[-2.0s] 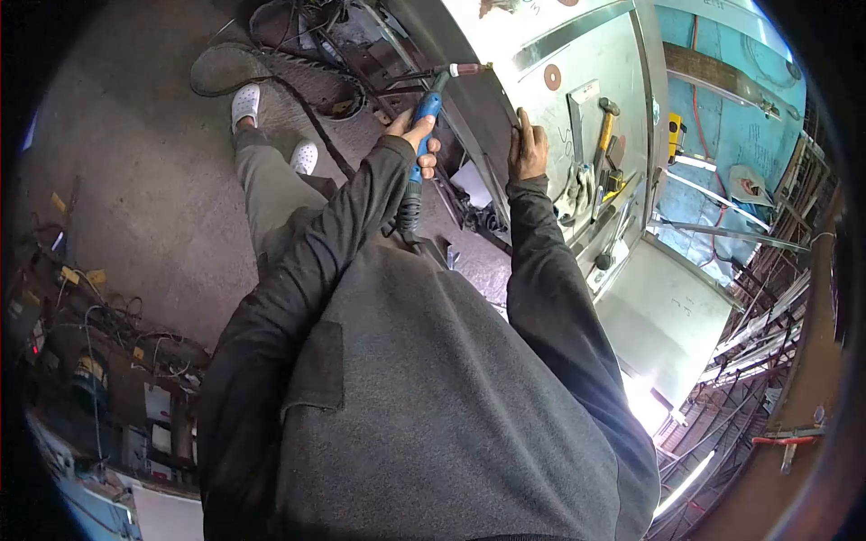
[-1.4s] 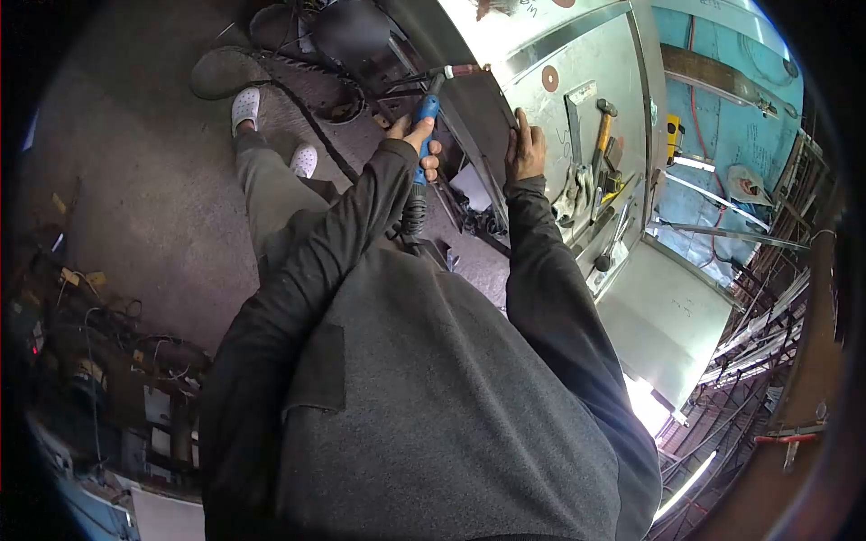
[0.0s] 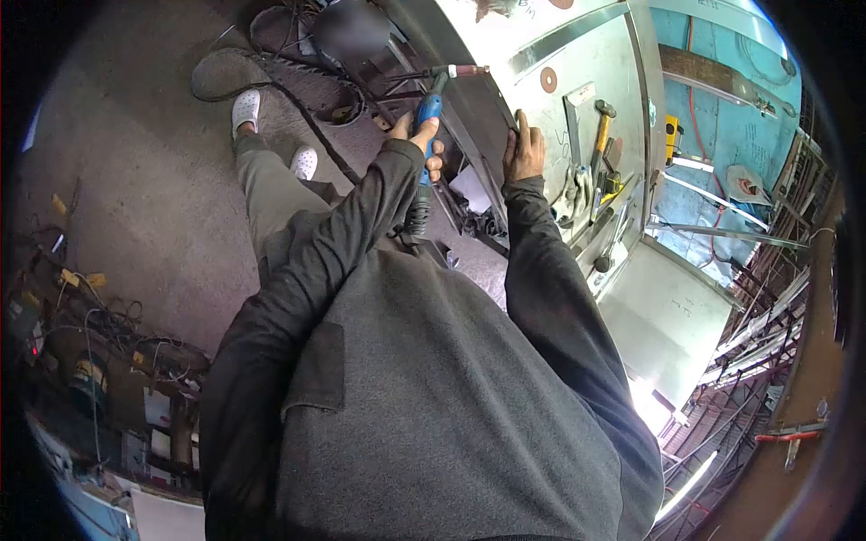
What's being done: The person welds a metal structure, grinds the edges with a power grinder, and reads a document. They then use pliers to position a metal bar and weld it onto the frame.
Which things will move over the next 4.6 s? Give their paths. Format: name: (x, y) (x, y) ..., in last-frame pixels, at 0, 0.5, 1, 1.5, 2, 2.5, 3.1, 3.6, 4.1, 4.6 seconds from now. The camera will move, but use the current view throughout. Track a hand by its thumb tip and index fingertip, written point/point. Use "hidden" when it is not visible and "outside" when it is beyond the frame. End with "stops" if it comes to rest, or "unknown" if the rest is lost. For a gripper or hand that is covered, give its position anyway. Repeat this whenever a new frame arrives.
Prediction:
blue-handled TIG welding torch: (429, 108) (345, 62) (486, 23) (484, 66) (497, 73) (498, 85) (490, 81) (461, 70) (423, 58) hidden
thin metal strip: (507, 108) (519, 126) (517, 128) (523, 131) (525, 130) (529, 128) (526, 128) (526, 128) (526, 128) (510, 121)
left hand: (437, 118)/(433, 117) (370, 90)/(342, 40) (508, 50)/outside (497, 88)/(495, 39) (510, 97)/(510, 49) (506, 111)/(517, 55) (502, 102)/(508, 50) (503, 109)/(505, 57) (459, 77)/(419, 59) unknown
right hand: (511, 132)/(521, 111) (525, 134)/(549, 121) (515, 144)/(523, 134) (519, 141)/(524, 137) (522, 139)/(526, 140) (524, 142)/(533, 141) (523, 136)/(529, 143) (529, 138)/(533, 136) (523, 139)/(531, 142) (509, 139)/(525, 142)

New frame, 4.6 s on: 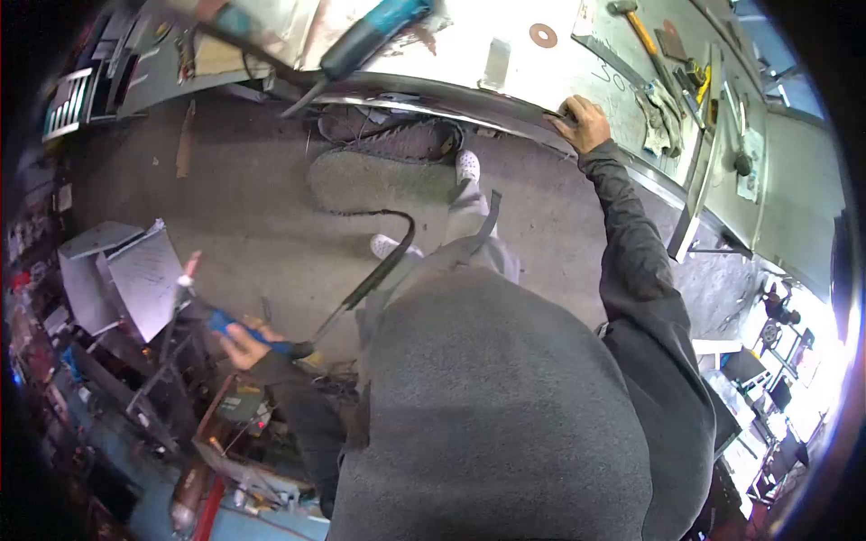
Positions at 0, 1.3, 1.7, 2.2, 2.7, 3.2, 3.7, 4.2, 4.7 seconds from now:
blue-handled TIG welding torch: (219, 322) outside outside (196, 6) hidden hidden hidden hidden hidden
teal angle grinder: (383, 24) (383, 24) (383, 24) (410, 6) (429, 1) (465, 163) (533, 142) stops
thin metal strip: (536, 108) (553, 114) (553, 114) (553, 114) (553, 114) (553, 114) (555, 117) (553, 118) hidden
left hand: (232, 322)/(232, 319) outside (177, 15)/(179, 9) (397, 49)/(377, 5) (436, 20)/outside (441, 159)/(463, 163) (556, 180)/(517, 137) (560, 173)/(522, 140) (554, 175)/(512, 143)
right hand: (550, 121)/(566, 112) (380, 316)/(393, 312) (247, 347)/(249, 344) (367, 385)/(373, 383) (536, 345)/(554, 336) (591, 149)/(610, 119) (582, 125)/(564, 109) (583, 127)/(566, 111) unknown

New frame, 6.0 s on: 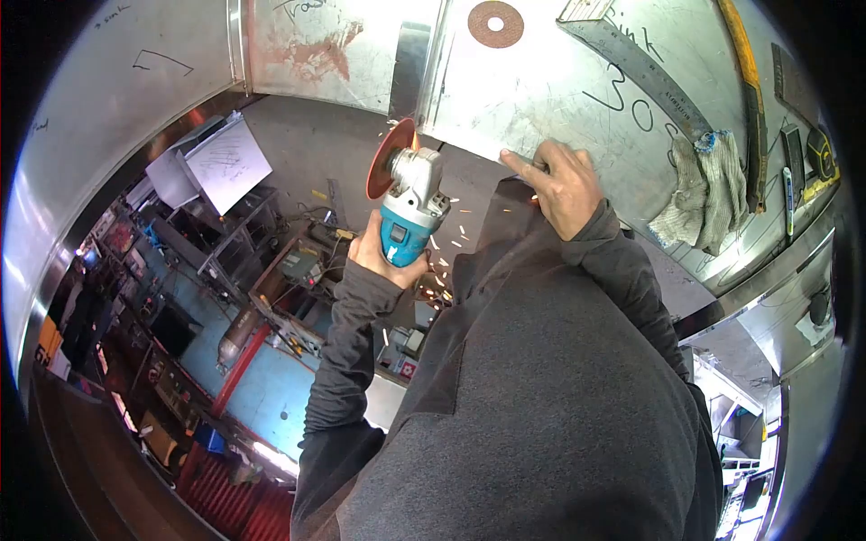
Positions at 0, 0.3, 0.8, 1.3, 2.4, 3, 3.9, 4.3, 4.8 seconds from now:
teal angle grinder: (410, 216) (397, 223) (404, 210) (413, 206) (408, 214) (419, 203) (285, 309) (265, 328) (231, 305)
thin metal strip: (494, 160) (494, 160) (496, 160) (496, 160) (498, 160) (502, 161) (379, 137) (413, 178) (537, 144)
left hand: (428, 254)/(396, 212) (413, 261)/(385, 214) (415, 251)/(390, 202) (425, 246)/(396, 206) (424, 247)/(392, 211) (432, 239)/(403, 201) (307, 316)/(292, 305) (282, 332)/(276, 324) (249, 318)/(238, 294)
right hand: (541, 173)/(506, 154) (540, 174)/(507, 155) (541, 175)/(508, 155) (538, 174)/(507, 156) (540, 183)/(515, 165) (544, 180)/(516, 161) (357, 159)/(365, 138) (391, 185)/(375, 180) (555, 205)/(553, 182)

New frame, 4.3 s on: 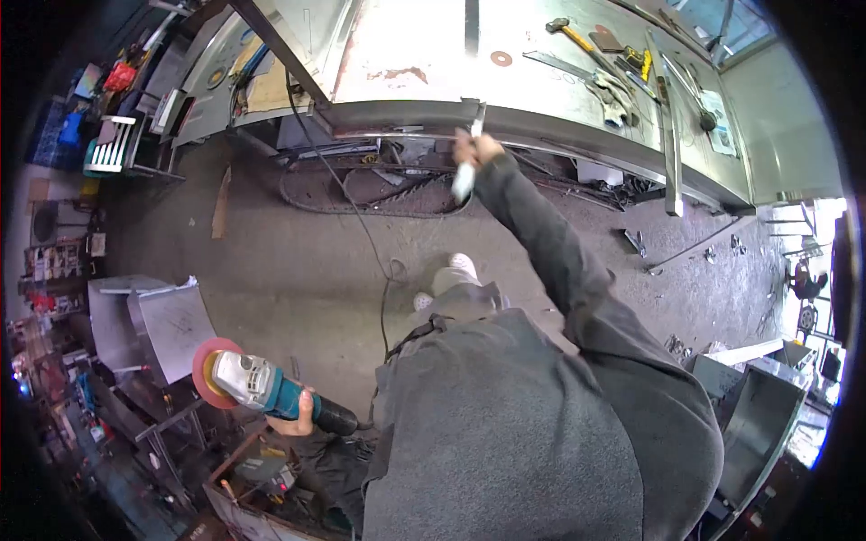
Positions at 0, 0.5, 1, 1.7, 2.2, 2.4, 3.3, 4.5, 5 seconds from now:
teal angle grinder: (271, 390) (247, 267) (318, 124) (412, 101) (435, 149) (434, 143) (435, 142) (459, 159) (431, 142)
thin metal strip: (471, 151) (530, 129) (511, 262) hidden hidden hidden hidden hidden hidden
left hand: (303, 394)/(290, 385) (274, 293)/(264, 257) (323, 152)/(328, 131) (411, 117)/(426, 116) (442, 153)/(447, 155) (443, 139)/(447, 140) (441, 144)/(447, 144) (457, 161)/(461, 158) (436, 145)/(442, 146)
right hand: (469, 131)/(456, 131) (559, 151)/(551, 133) (505, 273)/(522, 275) (369, 142)/(428, 130) (410, 187)/(453, 165) (408, 180)/(452, 162) (405, 171)/(452, 158) (411, 188)/(460, 180) (397, 172)/(446, 161)

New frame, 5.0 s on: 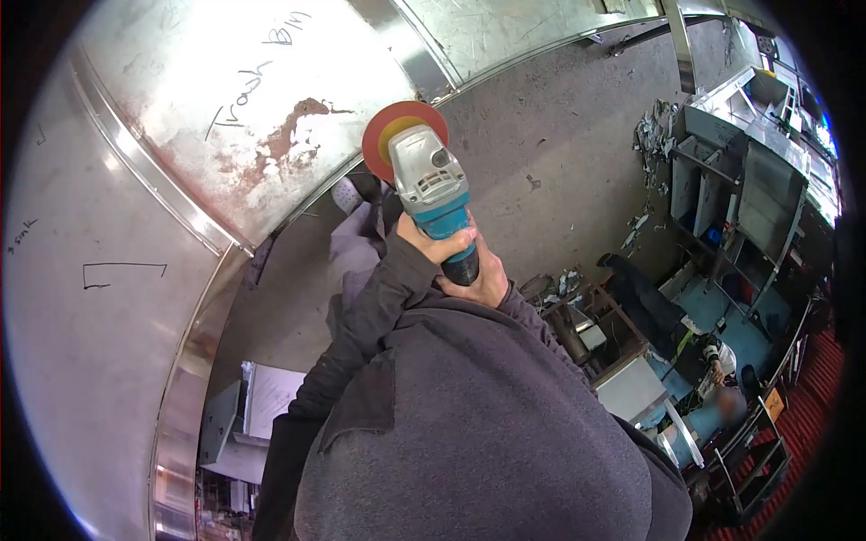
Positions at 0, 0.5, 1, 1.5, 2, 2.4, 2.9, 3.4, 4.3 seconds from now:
teal angle grinder: (436, 203) (435, 193) (439, 182) (460, 184) (455, 184) (489, 172) (401, 186) (396, 186) (460, 207)
left hand: (471, 234)/(458, 203) (472, 221)/(456, 188) (473, 209)/(460, 183) (491, 216)/(476, 185) (490, 214)/(474, 187) (516, 207)/(500, 180) (408, 232)/(368, 167) (401, 215)/(380, 185) (467, 187)/(446, 185)
right hand: (441, 281)/(469, 209) (440, 269)/(466, 199) (444, 255)/(470, 185) (459, 258)/(483, 190) (464, 262)/(485, 191) (488, 255)/(504, 195) (515, 233)/(521, 219) (482, 294)/(484, 286) (583, 259)/(581, 254)

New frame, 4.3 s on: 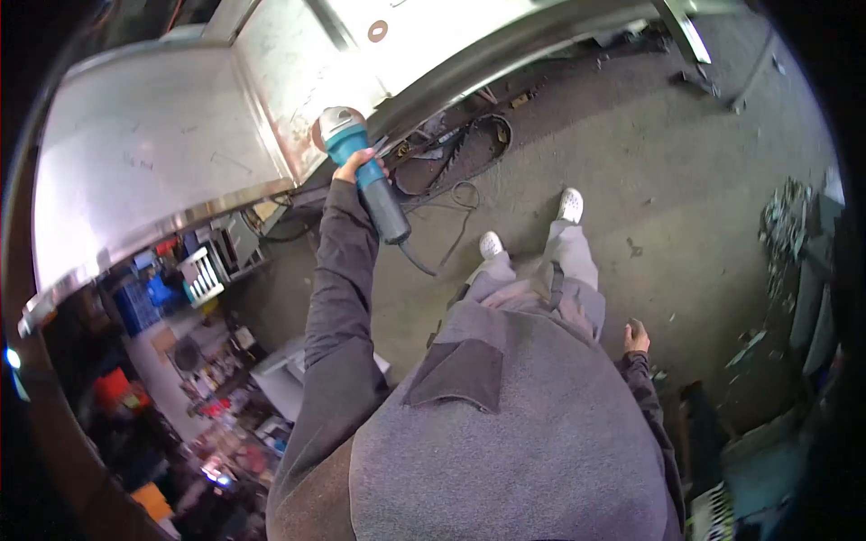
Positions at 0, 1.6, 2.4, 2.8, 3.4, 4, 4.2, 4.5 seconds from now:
blue-handled TIG welding torch: hidden hidden hidden (231, 177) (231, 177) (231, 177) (230, 168) (236, 159)
teal angle grinder: (357, 162) (265, 132) (285, 154) stops
left hand: (367, 152)/(375, 156) (286, 129)/(250, 120) (338, 211)/(313, 199) (428, 338)/(421, 332) (340, 321)/(333, 323) (230, 207)/(219, 199) (237, 178)/(226, 171) (242, 164)/(241, 155)
right hand: (623, 324)/(626, 319) (201, 451)/(188, 442) (525, 190)/(524, 178) (425, 247)/(422, 231) (477, 271)/(487, 263) (380, 257)/(391, 251) (369, 270)/(377, 265) (403, 344)/(409, 344)

